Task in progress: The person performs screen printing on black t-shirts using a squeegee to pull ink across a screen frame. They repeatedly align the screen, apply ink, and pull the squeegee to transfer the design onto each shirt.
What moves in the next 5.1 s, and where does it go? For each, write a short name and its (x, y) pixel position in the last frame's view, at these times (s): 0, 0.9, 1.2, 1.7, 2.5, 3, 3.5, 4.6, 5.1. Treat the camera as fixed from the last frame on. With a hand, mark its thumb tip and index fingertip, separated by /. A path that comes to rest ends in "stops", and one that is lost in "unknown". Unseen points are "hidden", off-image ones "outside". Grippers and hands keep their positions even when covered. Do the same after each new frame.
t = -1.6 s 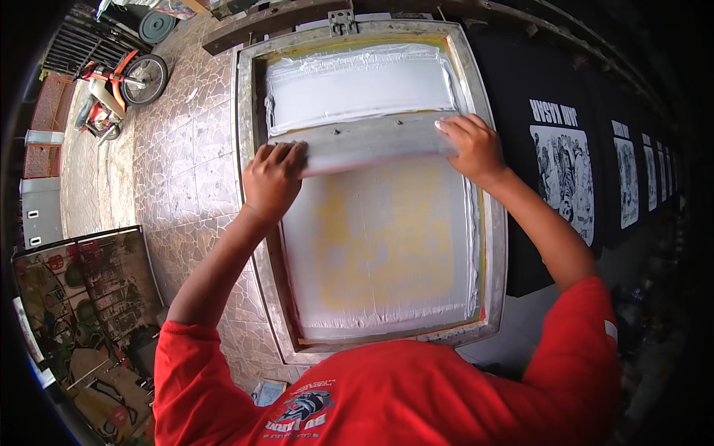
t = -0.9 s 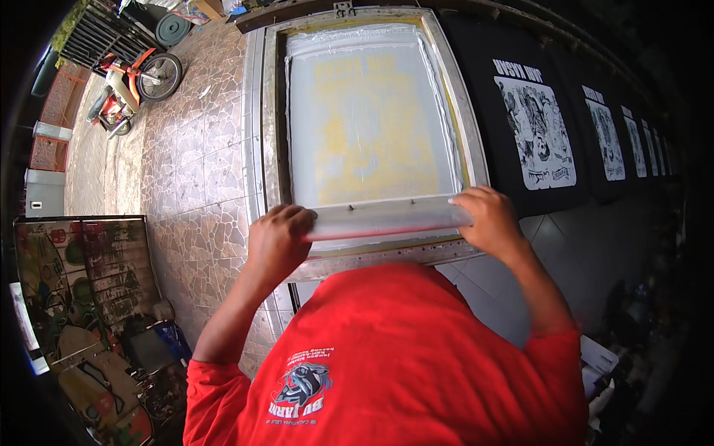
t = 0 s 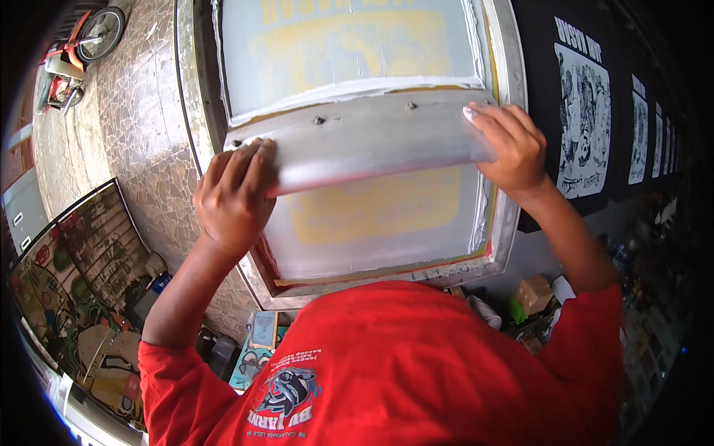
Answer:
aluminium squeegee: (366, 138) (394, 138) (385, 294) (374, 192) (383, 98) (388, 266) (378, 232) (186, 295) (124, 220)
metal screen printing frame: (357, 123) (357, 123) (357, 123) (357, 123) (357, 123) (357, 123) (360, 104) (113, 221) (79, 137)
left hand: (260, 159)/(269, 142) (234, 162)/(235, 156) (308, 309)/(310, 300) (281, 217)/(286, 198) (235, 123)/(237, 114) (335, 287)/(326, 277) (247, 233)/(244, 220) (122, 301)/(129, 280) (82, 231)/(94, 220)
right hand: (487, 138)/(470, 111) (512, 145)/(516, 122) (469, 284)/(464, 275) (478, 184)/(469, 165) (503, 109)/(508, 89) (447, 264)/(457, 252) (499, 205)/(499, 188) (200, 268)/(230, 253) (123, 162)/(154, 158)

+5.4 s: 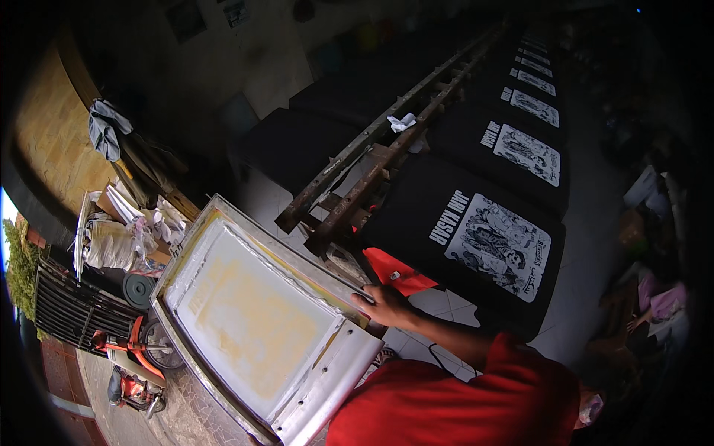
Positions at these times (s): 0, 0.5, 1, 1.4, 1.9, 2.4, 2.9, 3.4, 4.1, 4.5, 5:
aluminium squeegee: (330, 385) (236, 316) (203, 242) (197, 207) (206, 179) (211, 159) (213, 158) (214, 157) (219, 165) stops
metal screen printing frame: (257, 321) (210, 241) (209, 184) (206, 162) (231, 139) (245, 131) (244, 145) (233, 157) (240, 171) (242, 173) (247, 181)
left hand: (248, 423)/(258, 421) (168, 323)/(179, 332) (164, 233)/(170, 245) (168, 200)/(172, 211) (198, 164)/(202, 169) (222, 138)/(220, 146) (238, 132)/(239, 138) (247, 132)/(246, 136) (252, 136)/(254, 142) stops
right hand: (352, 299)/(368, 302) (280, 252)/(294, 261) (245, 205)/(256, 217) (232, 176)/(244, 181) (223, 168)/(231, 179) (211, 164)/(213, 175) (190, 178)/(193, 186) (184, 178)/(187, 183) (187, 189)/(192, 195) (185, 187)/(190, 192) (190, 196)/(194, 200)

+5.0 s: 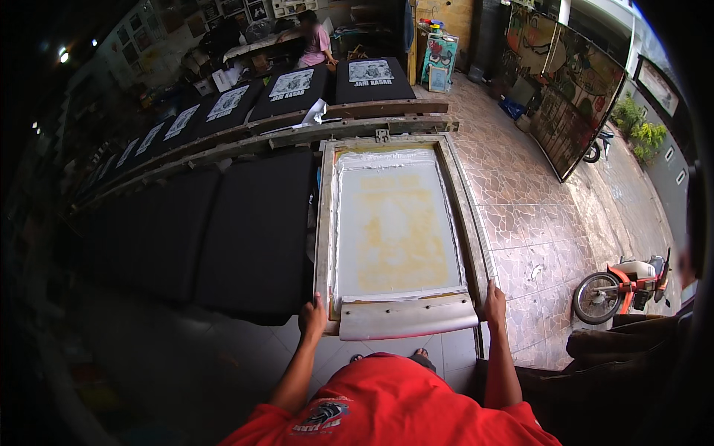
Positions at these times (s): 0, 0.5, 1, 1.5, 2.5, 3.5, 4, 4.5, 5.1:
aluminium squeegee: (408, 317) (404, 319) (404, 316) (402, 305) (386, 160) (400, 277) (399, 311) (395, 227) (392, 181)
left hand: (317, 291)/(317, 305) (298, 300)/(300, 302) (305, 307)/(307, 306) (323, 311)/(305, 295) (347, 165)/(347, 153) (345, 287)/(346, 278) (344, 314)/(349, 306) (345, 230)/(350, 221) (346, 185)/(344, 178)
right hand: (492, 279)/(486, 296) (476, 306)/(488, 287) (460, 325)/(457, 310) (461, 304)/(459, 290) (428, 158)/(429, 152) (457, 270)/(459, 269) (457, 304)/(452, 293) (445, 218)/(438, 208) (439, 185)/(441, 178)

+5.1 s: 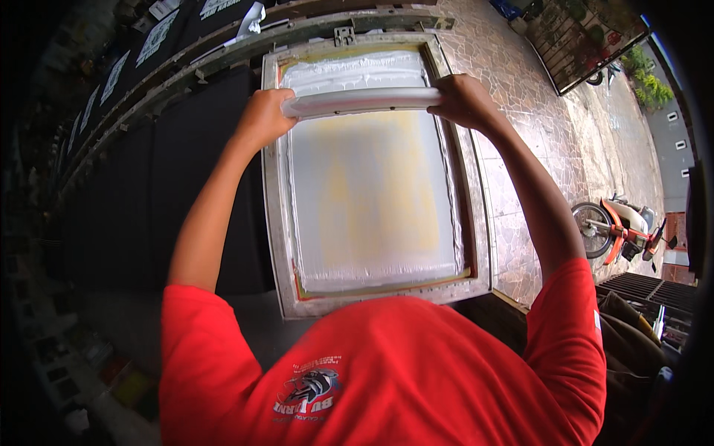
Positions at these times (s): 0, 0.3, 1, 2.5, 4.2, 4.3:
aluminium squeegee: (363, 101) (384, 282) (378, 219) (352, 55) (383, 240) (381, 230)
left hand: (294, 119)/(291, 108) (308, 289)/(312, 276) (306, 237)/(312, 223) (299, 70)/(296, 51) (314, 253)/(320, 240) (313, 244)/(319, 230)
right hand: (433, 109)/(436, 99) (458, 273)/(455, 267) (452, 213)/(442, 198) (410, 55)/(412, 46) (456, 232)/(448, 220) (455, 223)/(447, 211)

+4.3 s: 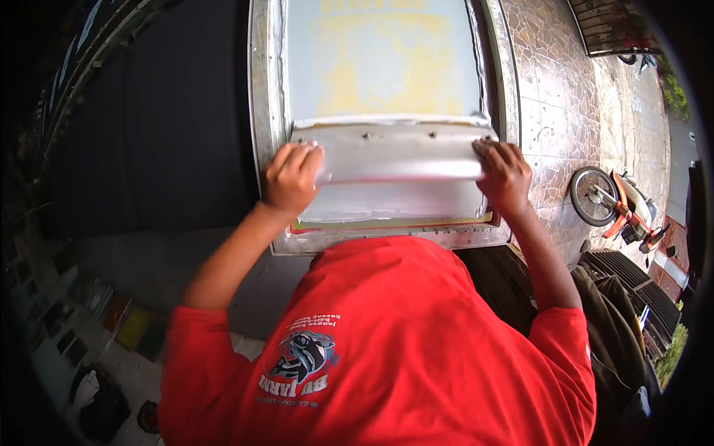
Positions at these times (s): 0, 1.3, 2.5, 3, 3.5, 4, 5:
aluminium squeegee: (397, 153) (400, 224) (397, 231) (385, 218) (391, 219) (386, 218) (390, 241)
metal screen printing frame: (383, 85) (383, 85) (387, 84) (365, 80) (375, 81) (363, 81) (347, 78)
left hand: (310, 164)/(319, 148) (320, 233)/(327, 223) (252, 213)/(265, 215) (243, 213)/(249, 208) (250, 213)/(259, 214) (243, 209)/(249, 202) (227, 225)/(229, 213)
right hand: (484, 157)/(478, 143) (479, 223)/(476, 215) (527, 207)/(511, 218) (502, 185)/(490, 196) (508, 187)/(493, 196) (507, 189)/(493, 194) (442, 254)/(447, 238)

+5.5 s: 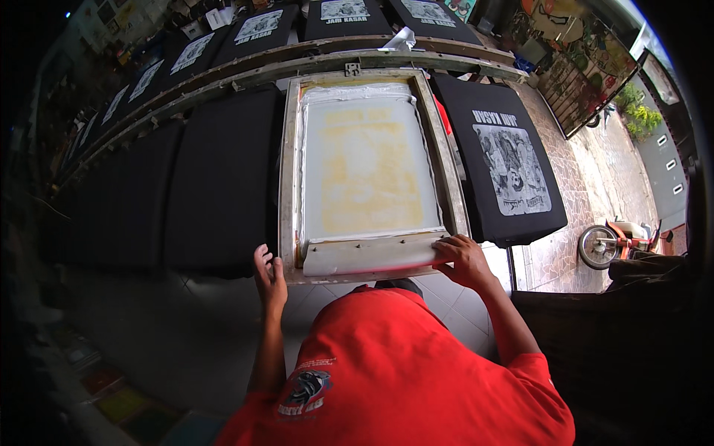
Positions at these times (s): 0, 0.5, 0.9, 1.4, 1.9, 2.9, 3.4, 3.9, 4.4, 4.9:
aluminium squeegee: (377, 254) (371, 202) (356, 82) (361, 132) (371, 251) (368, 187) (357, 92) (372, 235) (372, 239) (363, 143)
left hand: (281, 258)/(267, 245) (310, 213)/(313, 200) (314, 90)/(314, 78) (312, 143)/(310, 132) (312, 260)/(314, 248) (310, 204)/(317, 188) (315, 101)/(313, 92) (306, 246)/(311, 230) (312, 255)/(316, 238) (310, 155)/(317, 140)
right hand: (438, 265)/(438, 245) (441, 198)/(441, 192) (403, 86)/(403, 79) (415, 128)/(416, 126) (438, 242)/(438, 241) (425, 189)/(419, 174) (403, 97)/(405, 89) (442, 231)/(438, 224) (435, 236)/(428, 225) (420, 141)/(410, 130)

